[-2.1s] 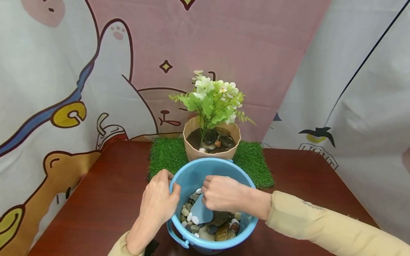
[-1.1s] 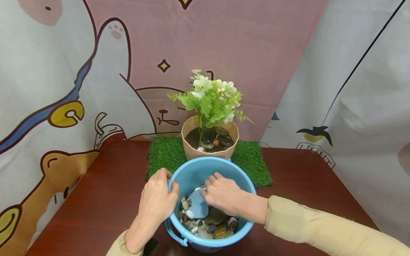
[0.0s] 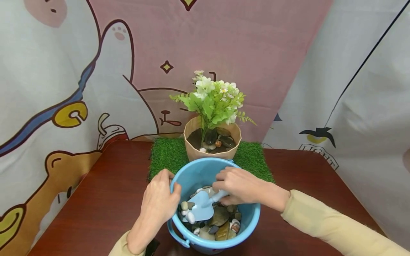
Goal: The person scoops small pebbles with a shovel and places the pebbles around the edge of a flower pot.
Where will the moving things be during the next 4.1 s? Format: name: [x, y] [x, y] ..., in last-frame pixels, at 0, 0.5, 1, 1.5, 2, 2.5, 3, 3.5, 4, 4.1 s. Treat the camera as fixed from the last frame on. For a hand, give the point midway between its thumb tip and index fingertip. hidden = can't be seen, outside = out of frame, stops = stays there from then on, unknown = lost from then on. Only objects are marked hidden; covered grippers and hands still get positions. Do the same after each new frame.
light blue plastic shovel: [205, 204] [211, 197] [219, 182] [233, 158] [244, 146] [246, 139] [246, 135] [240, 144] [225, 173] [222, 182]
scoop of white and gray pebbles: [188, 211] [192, 204] [202, 185] [216, 158] [228, 144] [230, 142] [215, 149] stops
right hand: [224, 198] [233, 191] [244, 178] [257, 158] [268, 146] [267, 139] [265, 137] [267, 143] [254, 168] [248, 174]

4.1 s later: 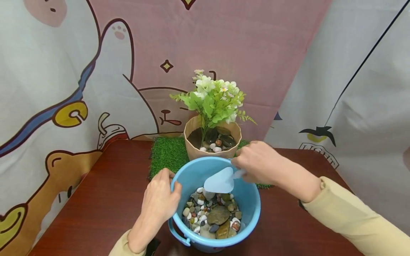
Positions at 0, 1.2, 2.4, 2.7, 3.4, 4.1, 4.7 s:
light blue plastic shovel: [222, 181] [198, 204] [201, 207] [201, 207] [204, 205] [211, 191] [220, 176]
scoop of white, tan and reddish pebbles: hidden hidden hidden [188, 214] [189, 212] [194, 195] [206, 177]
right hand: [248, 173] [211, 200] [218, 200] [220, 201] [223, 197] [235, 185] [246, 172]

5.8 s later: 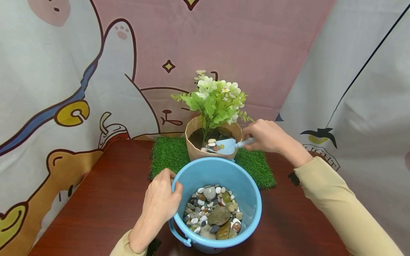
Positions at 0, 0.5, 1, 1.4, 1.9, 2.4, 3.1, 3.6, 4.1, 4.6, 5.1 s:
light blue plastic shovel: [227, 146] [222, 144] [214, 143] [214, 138] [217, 140] [219, 167] [223, 193] [222, 199] [209, 204] [207, 205] [206, 205]
large flat olive-brown stone: [219, 215] [219, 215] [219, 215] [219, 215] [219, 215] [219, 215] [219, 215] [208, 215] [193, 212] [192, 213] [191, 215]
scoop of white, tan and reddish pebbles: [214, 145] [209, 144] [205, 147] hidden hidden hidden hidden hidden hidden hidden hidden
right hand: [249, 145] [244, 142] [235, 139] [237, 137] [242, 139] [245, 160] [238, 183] [233, 187] [226, 195] stops

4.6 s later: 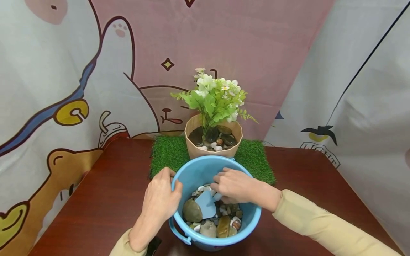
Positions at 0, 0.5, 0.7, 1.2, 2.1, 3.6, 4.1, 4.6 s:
light blue plastic shovel: [207, 203] [206, 204] [206, 204] [207, 202] [216, 187] [222, 145] [215, 143] [208, 144]
large flat olive-brown stone: [192, 211] [191, 214] [190, 214] [193, 212] [201, 192] [206, 143] [201, 140] [195, 137]
right hand: [224, 194] [225, 195] [225, 197] [227, 195] [240, 181] [243, 146] [234, 143] [226, 144]

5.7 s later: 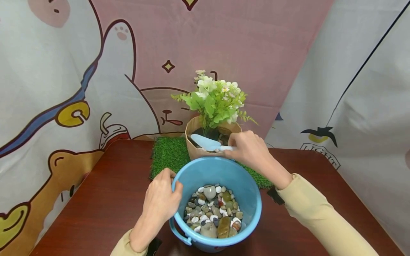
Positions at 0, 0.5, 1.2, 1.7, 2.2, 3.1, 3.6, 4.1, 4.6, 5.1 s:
light blue plastic shovel: [209, 144] [216, 158] [217, 192] [218, 203] [210, 198] [210, 201] [212, 201] [208, 204] [206, 208] [203, 204]
right hand: [232, 151] [243, 164] [244, 190] [236, 193] [226, 194] [224, 190] [224, 191] [224, 195] [225, 197] [219, 196]

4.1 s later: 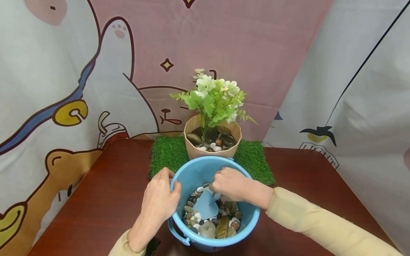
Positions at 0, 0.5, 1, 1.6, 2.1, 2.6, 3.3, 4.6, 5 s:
light blue plastic shovel: [207, 204] [205, 208] [201, 204] [202, 204] [205, 202] [209, 194] [218, 175] [218, 144] [213, 143]
scoop of white, beige and gray pebbles: hidden [190, 213] [189, 210] [188, 210] [188, 208] [192, 197] [201, 176] [205, 142] [203, 144]
right hand: [223, 195] [224, 197] [218, 196] [220, 194] [225, 192] [232, 185] [241, 171] [237, 143] [235, 141]

